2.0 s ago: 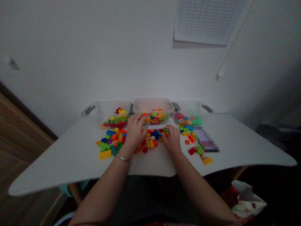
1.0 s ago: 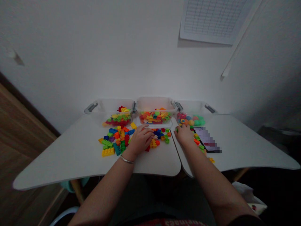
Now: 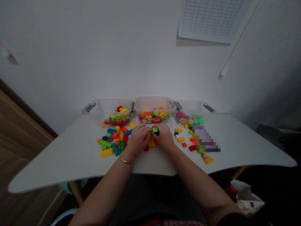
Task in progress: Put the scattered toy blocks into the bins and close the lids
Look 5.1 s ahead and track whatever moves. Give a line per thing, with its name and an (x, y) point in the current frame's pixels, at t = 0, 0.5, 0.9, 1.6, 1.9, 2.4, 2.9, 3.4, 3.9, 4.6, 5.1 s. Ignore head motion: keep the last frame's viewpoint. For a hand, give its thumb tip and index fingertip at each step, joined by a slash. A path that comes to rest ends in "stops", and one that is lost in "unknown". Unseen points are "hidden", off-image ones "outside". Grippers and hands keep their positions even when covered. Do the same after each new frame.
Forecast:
small dark blue block: (176, 134) (176, 134) (176, 134) (173, 133) (172, 132) (179, 125) (168, 125) (161, 127) stops
red block: (193, 148) (193, 148) (193, 148) (193, 148) (193, 148) (193, 148) (193, 148) (193, 148) hidden hidden (184, 150)
right hand: (152, 131)/(152, 128) (156, 132)/(156, 124) (177, 127)/(182, 123) (170, 134)/(172, 128) (170, 133)/(172, 131) (175, 124)/(174, 126) (165, 122)/(165, 124) (157, 127)/(156, 126) (179, 129)/(185, 123) (181, 133)/(188, 128) (186, 138)/(193, 132)

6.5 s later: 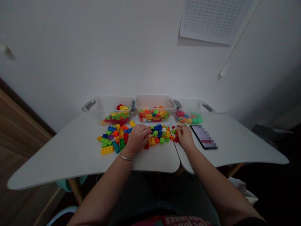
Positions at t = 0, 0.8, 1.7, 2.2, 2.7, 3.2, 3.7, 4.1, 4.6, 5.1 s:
dark green block: hidden (179, 128) (177, 126) (172, 105) hidden hidden hidden hidden hidden hidden
small white block: (164, 130) (164, 130) (164, 130) (164, 130) (164, 130) (164, 130) (164, 130) (164, 130) (170, 117) (164, 106)
right hand: (178, 130)/(177, 127) (178, 131)/(177, 125) (174, 127)/(174, 125) (171, 107)/(171, 102) (165, 107)/(163, 109) (169, 107)/(166, 105) (164, 132)/(164, 126) (164, 132)/(163, 128) (170, 118)/(171, 115) (164, 105)/(164, 106)

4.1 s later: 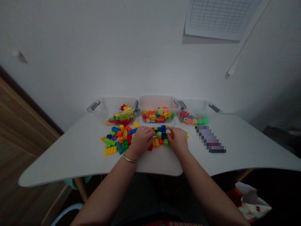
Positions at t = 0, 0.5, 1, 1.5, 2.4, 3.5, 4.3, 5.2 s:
small dark blue block: (163, 127) (163, 127) (163, 127) hidden hidden hidden (148, 119) (151, 119)
small white block: (168, 131) (175, 118) (169, 106) hidden hidden hidden hidden hidden
light blue block: hidden hidden (164, 130) (164, 130) (162, 128) (154, 115) (164, 108) (164, 106)
left hand: (152, 136)/(156, 136) (154, 137)/(158, 137) (155, 137)/(161, 135) (162, 134)/(165, 127) (159, 132)/(160, 132) (153, 121)/(151, 121) (150, 119)/(149, 116) (152, 120)/(149, 115)
right hand: (168, 133)/(168, 129) (174, 119)/(176, 116) (168, 105)/(169, 106) (168, 107)/(167, 110) unknown

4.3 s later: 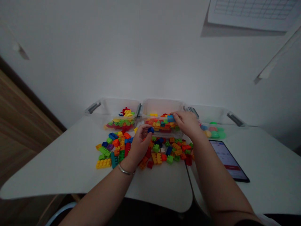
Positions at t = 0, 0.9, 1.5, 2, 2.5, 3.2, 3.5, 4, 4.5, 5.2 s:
small dark blue block: (150, 130) (153, 131) (152, 130) (181, 111) hidden hidden hidden hidden hidden hidden
blue block: hidden hidden hidden hidden hidden hidden (159, 140) (160, 132) (159, 132) (172, 119)
left hand: (152, 133)/(151, 128) (155, 134)/(152, 126) (152, 134)/(152, 126) (153, 136)/(156, 131) (154, 137)/(158, 136) (150, 134)/(155, 131) (151, 134)/(155, 132) (155, 136)/(155, 131) (155, 134)/(154, 128) (154, 133)/(151, 128)
right hand: (174, 114)/(170, 115) (161, 128)/(157, 127) (153, 132)/(155, 130) (182, 114)/(177, 109) (175, 119)/(176, 123) (162, 140)/(157, 139) (163, 141)/(157, 140) (159, 135)/(155, 131) (161, 134)/(154, 130) (177, 117)/(172, 116)

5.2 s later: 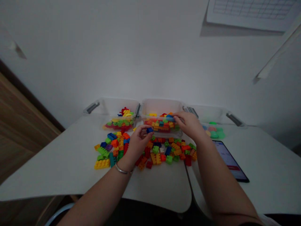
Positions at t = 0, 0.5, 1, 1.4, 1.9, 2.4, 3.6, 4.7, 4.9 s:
small blue square block: (150, 130) (150, 131) (152, 131) (150, 130) (152, 129) (172, 113) hidden hidden hidden
light green square block: hidden hidden hidden hidden hidden hidden hidden (172, 110) (166, 113)
left hand: (152, 133)/(150, 128) (153, 134)/(151, 129) (154, 134)/(151, 127) (152, 132)/(149, 129) (149, 129)/(147, 129) (143, 128)/(145, 128) (143, 129)/(143, 127) stops
right hand: (176, 117)/(171, 116) (174, 116)/(173, 117) (172, 118)/(167, 117) (154, 134)/(151, 130) (155, 131)/(150, 127) (175, 117)/(171, 111) (164, 133)/(159, 131) (174, 111)/(172, 109) (168, 113)/(167, 112)

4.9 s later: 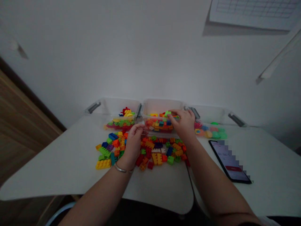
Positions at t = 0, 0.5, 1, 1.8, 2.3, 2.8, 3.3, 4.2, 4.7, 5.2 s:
light green square block: (168, 114) (165, 118) (165, 120) stops
long dark purple block: (159, 145) (159, 145) (159, 145) (159, 145) (159, 145) (159, 145) (159, 145) (159, 145) (159, 141) (187, 112)
right hand: (170, 114)/(169, 113) (167, 118)/(166, 117) (166, 120)/(167, 117) (168, 119)/(167, 116) (168, 120)/(167, 116) (167, 120)/(167, 117) (167, 120)/(167, 117) (161, 143)/(160, 143) (161, 142)/(159, 138) (189, 114)/(184, 108)

